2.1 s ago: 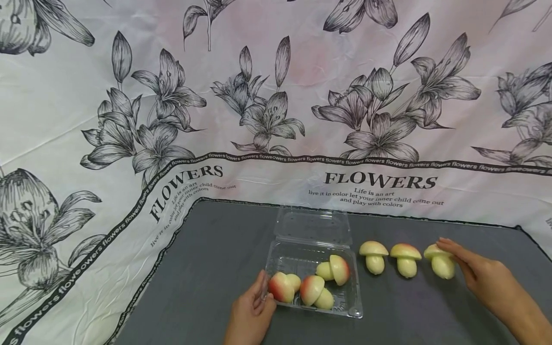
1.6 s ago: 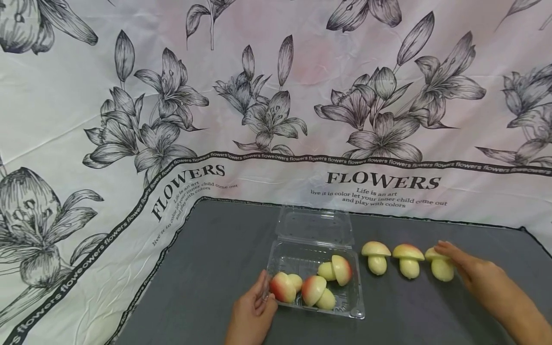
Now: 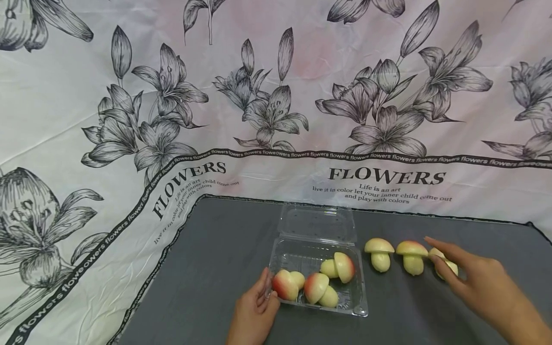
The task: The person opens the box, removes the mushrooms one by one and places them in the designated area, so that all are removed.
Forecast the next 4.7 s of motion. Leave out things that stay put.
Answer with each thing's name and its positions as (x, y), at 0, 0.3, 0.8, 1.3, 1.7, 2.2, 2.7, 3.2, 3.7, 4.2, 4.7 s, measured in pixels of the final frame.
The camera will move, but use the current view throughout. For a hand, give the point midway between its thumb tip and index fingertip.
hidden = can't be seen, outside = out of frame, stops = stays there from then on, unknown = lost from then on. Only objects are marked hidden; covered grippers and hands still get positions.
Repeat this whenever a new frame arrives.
pale yellow toy mushroom with reddish cap: (339, 267) (339, 267) (339, 267) (333, 267) (333, 267) (333, 266) (336, 267) (339, 266) (344, 266) (354, 266) (373, 265)
right hand: (429, 246) (404, 245) (360, 251) (343, 264) (339, 264) (339, 265) (343, 262) (344, 256) (352, 257) (362, 258) (381, 254)

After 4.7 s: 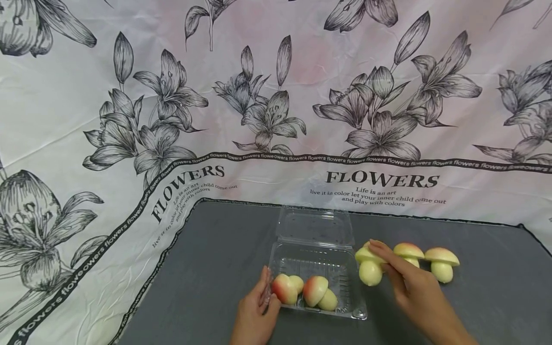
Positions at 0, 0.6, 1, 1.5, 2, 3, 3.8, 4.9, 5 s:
pale yellow toy mushroom with reddish cap: (370, 265) (385, 267) (391, 273) (393, 281) (391, 289) (388, 290) (387, 293) (386, 294) (386, 289)
right hand: (378, 255) (393, 258) (397, 262) (398, 272) (395, 279) (390, 283) (390, 288) (388, 283) (389, 281)

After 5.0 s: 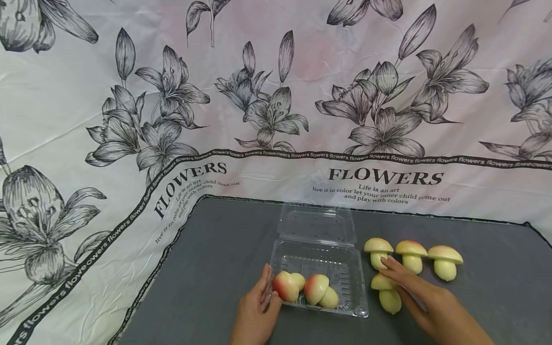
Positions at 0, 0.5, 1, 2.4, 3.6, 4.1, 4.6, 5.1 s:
right hand: (391, 280) (384, 274) (369, 267) (329, 277) (315, 287) (314, 286) (316, 285) (319, 280)

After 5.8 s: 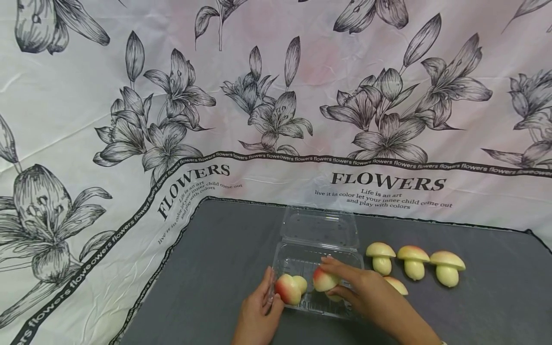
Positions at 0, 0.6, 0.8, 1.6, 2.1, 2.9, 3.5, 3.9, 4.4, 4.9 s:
pale yellow toy mushroom with reddish cap: (329, 283) (336, 278) (338, 277) (350, 273) (366, 271) (391, 269) (417, 275) (426, 281) (430, 289) (428, 294)
right hand: (328, 278) (335, 273) (338, 273) (351, 266) (365, 263) (392, 261) (422, 265) (430, 270) (429, 276) (425, 280)

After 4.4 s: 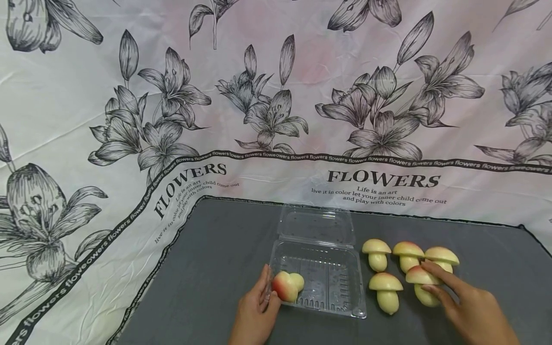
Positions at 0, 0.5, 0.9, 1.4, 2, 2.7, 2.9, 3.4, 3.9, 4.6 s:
pale yellow toy mushroom with reddish cap: (424, 284) (421, 289) (420, 291) (419, 292) (420, 293) stops
right hand: (424, 272) (420, 276) (420, 282) (419, 283) (420, 284) (419, 279) (417, 277) (411, 275) (387, 267) (355, 265)

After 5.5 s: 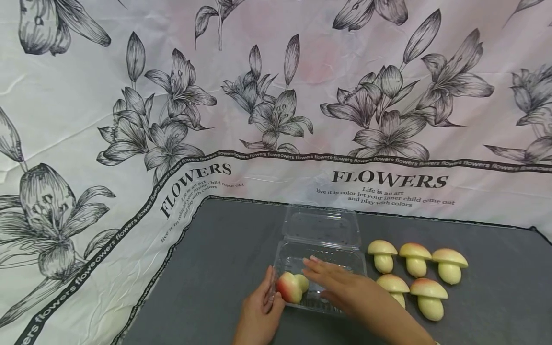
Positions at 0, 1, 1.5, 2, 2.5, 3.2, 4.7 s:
pale yellow toy mushroom with red cap: (292, 287) (292, 287) (290, 289) (292, 289) (294, 288) (300, 280) (323, 264)
right hand: (314, 283) (299, 285) (298, 288) (297, 283) (297, 289) (302, 276) (336, 259)

